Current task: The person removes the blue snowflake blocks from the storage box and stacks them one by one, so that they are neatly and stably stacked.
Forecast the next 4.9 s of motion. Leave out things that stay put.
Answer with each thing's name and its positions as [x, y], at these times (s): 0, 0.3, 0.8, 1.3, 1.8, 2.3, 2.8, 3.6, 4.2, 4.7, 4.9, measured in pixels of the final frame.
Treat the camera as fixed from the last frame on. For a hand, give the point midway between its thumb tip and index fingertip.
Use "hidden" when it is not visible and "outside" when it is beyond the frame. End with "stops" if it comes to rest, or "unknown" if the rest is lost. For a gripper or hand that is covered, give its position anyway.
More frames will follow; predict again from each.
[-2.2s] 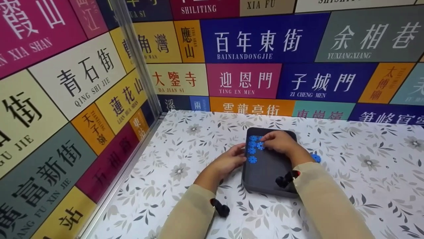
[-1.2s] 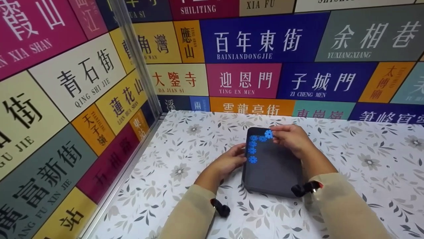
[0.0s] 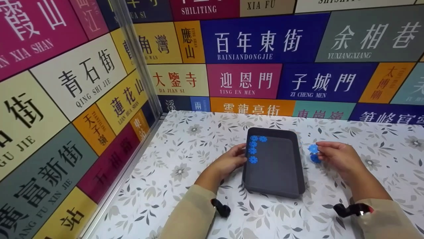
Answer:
blue snowflake block: [313, 149] [317, 153] [316, 157] stops
right hand: [319, 142] [321, 147] [321, 151] [322, 151] [319, 145] [308, 142] [293, 140] [274, 122] [270, 125] [269, 132] [270, 133]

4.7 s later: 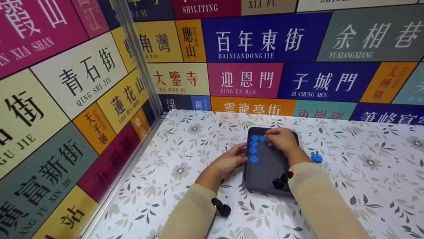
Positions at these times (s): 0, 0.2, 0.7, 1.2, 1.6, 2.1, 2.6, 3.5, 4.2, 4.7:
blue snowflake block: [263, 139] [263, 139] [262, 140] [261, 141] [263, 139] [263, 138] [264, 131] [293, 140] [316, 152] [317, 156]
right hand: [269, 132] [271, 133] [268, 136] [267, 138] [270, 136] [270, 131] [270, 125] [299, 133] [320, 145] [321, 150]

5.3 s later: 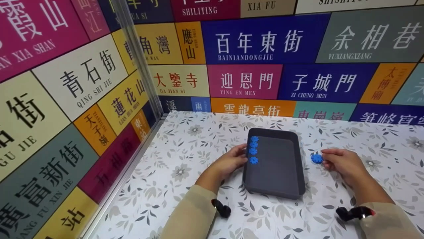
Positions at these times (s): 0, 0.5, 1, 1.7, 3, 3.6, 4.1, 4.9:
right hand: [322, 150] [315, 143] [295, 142] [274, 129] [259, 146] [259, 155] stops

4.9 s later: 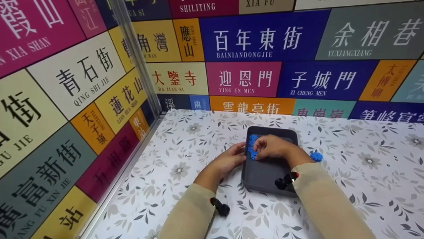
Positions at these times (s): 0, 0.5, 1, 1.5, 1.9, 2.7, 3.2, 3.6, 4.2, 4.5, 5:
blue snowflake block: [254, 155] [255, 155] [255, 154] [258, 143] [278, 138] [318, 150] [316, 155] stops
right hand: [260, 152] [259, 147] [259, 147] [263, 136] [283, 131] [322, 142] [321, 148] [322, 148] [318, 140] [305, 137] [278, 131]

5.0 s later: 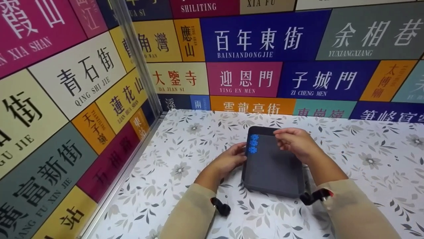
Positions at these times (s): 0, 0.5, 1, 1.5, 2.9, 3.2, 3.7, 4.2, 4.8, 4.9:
blue snowflake block: [253, 149] [253, 149] [253, 149] [253, 149] [254, 149] [254, 144] [268, 132] [293, 136] [315, 149] [316, 150]
right hand: [279, 131] [267, 128] [261, 130] [259, 141] [259, 145] [259, 138] [274, 126] [298, 131] [320, 142] [321, 144]

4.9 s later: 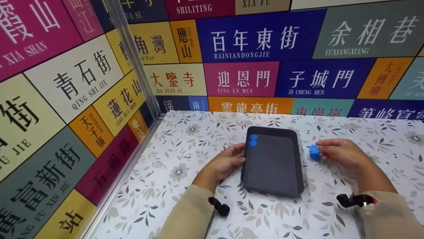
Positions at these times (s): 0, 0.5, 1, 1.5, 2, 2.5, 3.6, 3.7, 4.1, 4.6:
right hand: [319, 143] [321, 147] [322, 146] [315, 135] [290, 134] [266, 127] [259, 135] [259, 136] [257, 140] [257, 141]

